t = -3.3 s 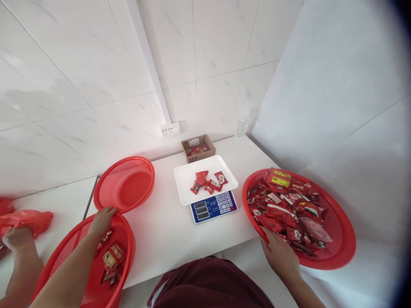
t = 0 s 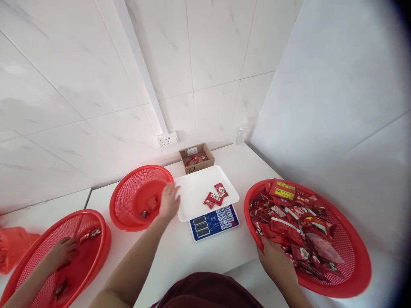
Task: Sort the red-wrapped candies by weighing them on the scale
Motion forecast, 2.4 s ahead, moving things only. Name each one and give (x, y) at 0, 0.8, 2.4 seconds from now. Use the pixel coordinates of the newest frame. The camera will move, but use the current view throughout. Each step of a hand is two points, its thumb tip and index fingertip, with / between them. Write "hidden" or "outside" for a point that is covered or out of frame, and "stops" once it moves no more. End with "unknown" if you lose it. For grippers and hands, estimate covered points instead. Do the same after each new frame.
large red packet with white stripe: (286, 228) (286, 228) (281, 220)
left hand: (177, 197)/(180, 186) (214, 195)/(224, 189) unknown
right hand: (261, 244)/(257, 237) (262, 245)/(257, 236) (271, 226)/(271, 216)

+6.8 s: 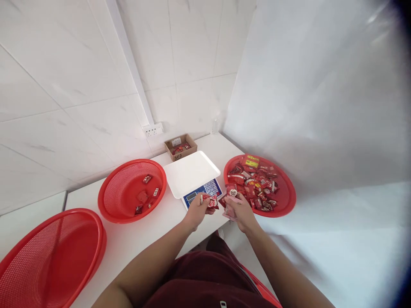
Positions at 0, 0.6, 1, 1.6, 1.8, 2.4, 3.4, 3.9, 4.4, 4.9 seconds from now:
red and white patterned candy: (211, 202) (185, 161) (185, 161) (185, 161) (187, 163) stops
dark red candy with white logo: (232, 193) (221, 181) (207, 184) (185, 177) stops
pink wrapped candy: (231, 210) (229, 197) (226, 196) (228, 203) (226, 203) (219, 204) (199, 162) stops
dark red wrapped candy: hidden (221, 192) (220, 187) (220, 192) (218, 193) (209, 196) (189, 212) (197, 208) (201, 206) (197, 208)
left hand: (211, 197)/(210, 198) (197, 172)/(186, 169) (209, 176)/(208, 180) (185, 170)/(179, 164) (188, 171)/(186, 164) (213, 194)/(213, 195) (190, 209)/(191, 207) (198, 203)/(199, 204) (203, 201)/(202, 204) (198, 202)/(198, 205)
right hand: (224, 197)/(229, 195) (223, 185)/(222, 182) (220, 186)/(215, 183) (223, 190)/(219, 185) unknown

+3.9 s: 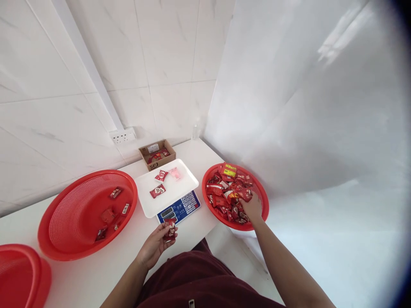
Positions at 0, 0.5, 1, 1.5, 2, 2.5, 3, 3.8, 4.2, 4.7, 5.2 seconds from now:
dark red wrapped candy: (170, 230) (174, 228) (169, 231) (167, 230) (167, 231) (159, 234) (161, 234) (187, 210) (174, 207) hidden hidden
red candy with white dots: hidden hidden hidden hidden (215, 187) (178, 184) stops
left hand: (171, 225)/(172, 225) (176, 223)/(176, 224) (171, 224)/(172, 226) (169, 223)/(169, 225) (168, 224)/(168, 227) (160, 230)/(161, 232) (163, 230)/(164, 232) (168, 233)/(166, 232) (170, 237)/(168, 236) (158, 237)/(159, 235) (78, 232)/(55, 231)
right hand: (241, 196)/(249, 189) (222, 210)/(221, 193) (228, 213)/(230, 205) (239, 202)/(239, 197) (212, 189)/(214, 183) (178, 186)/(179, 178) (193, 189)/(194, 183) (186, 203)/(187, 204) (175, 203)/(176, 199) (205, 194)/(205, 187) (212, 213)/(213, 206)

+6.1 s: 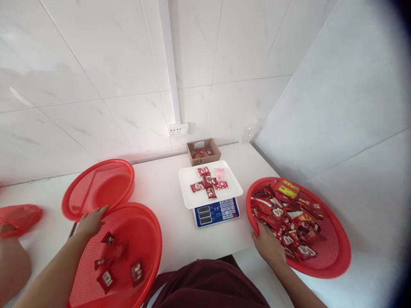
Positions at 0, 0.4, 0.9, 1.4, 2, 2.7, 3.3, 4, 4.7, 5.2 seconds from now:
small red plastic basket: (98, 190) (137, 181) (148, 182) stops
dark red candy with white logo: (197, 187) (197, 187) (197, 187) (195, 181) (152, 184) (152, 184) (152, 184) (152, 184) hidden hidden
pink wrapped candy: (220, 174) (220, 174) (220, 174) (220, 174) (220, 174) (220, 174) (220, 174) (222, 180) (165, 188) (166, 191)
red candy with white dots: (222, 185) (222, 185) (222, 185) (222, 185) (222, 185) (222, 185) (222, 185) (222, 184) (184, 193) (158, 199)
pair of dark red candies: (209, 187) (209, 187) (209, 187) (209, 187) (212, 183) (184, 173) (161, 185) (161, 185) hidden hidden
left hand: (101, 221)/(109, 206) (122, 217)/(134, 203) (175, 197)/(177, 186) (191, 187)/(198, 179) (221, 196)/(218, 181) (183, 175)/(187, 172) (218, 182)/(210, 165) (222, 185)/(224, 181) (167, 190)/(161, 181) (197, 206)/(194, 197)
right hand: (256, 230)/(256, 222) (255, 230)/(255, 223) (255, 230)/(255, 223) (256, 231)/(255, 225) (256, 231)/(256, 223) (256, 231)/(256, 223) (256, 231)/(255, 223) (256, 231)/(255, 223) (269, 220)/(274, 212) (283, 224)/(290, 213)

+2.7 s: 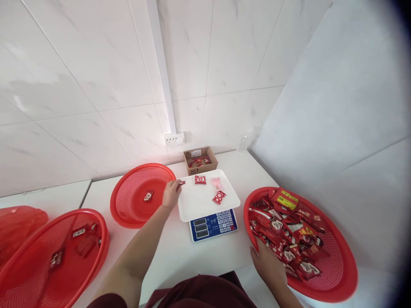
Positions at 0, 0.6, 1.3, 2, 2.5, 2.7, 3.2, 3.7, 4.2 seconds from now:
pink wrapped candy: (216, 183) (216, 183) (219, 191) (160, 199) stops
red candy with white dots: (219, 197) (219, 197) (219, 195) (180, 204) (153, 211) stops
pair of dark red candies: (180, 183) (157, 196) (157, 196) hidden hidden hidden hidden hidden hidden
red packet with gold emblem: hidden hidden hidden hidden hidden hidden (289, 242) (287, 228) (226, 230)
left hand: (179, 186)/(183, 182) (215, 193)/(207, 175) (219, 196)/(221, 192) (163, 201)/(157, 192) (192, 220)/(190, 210) (192, 223)/(191, 214) (196, 229)/(196, 221) (220, 237)/(218, 227) (229, 229)/(228, 221)
right hand: (255, 247)/(255, 237) (255, 246)/(255, 237) (255, 247)/(255, 237) (268, 234)/(273, 226) (283, 239)/(291, 227) (267, 244)/(278, 235) (275, 242)/(286, 235) (273, 231)/(287, 217) (230, 229)/(230, 225)

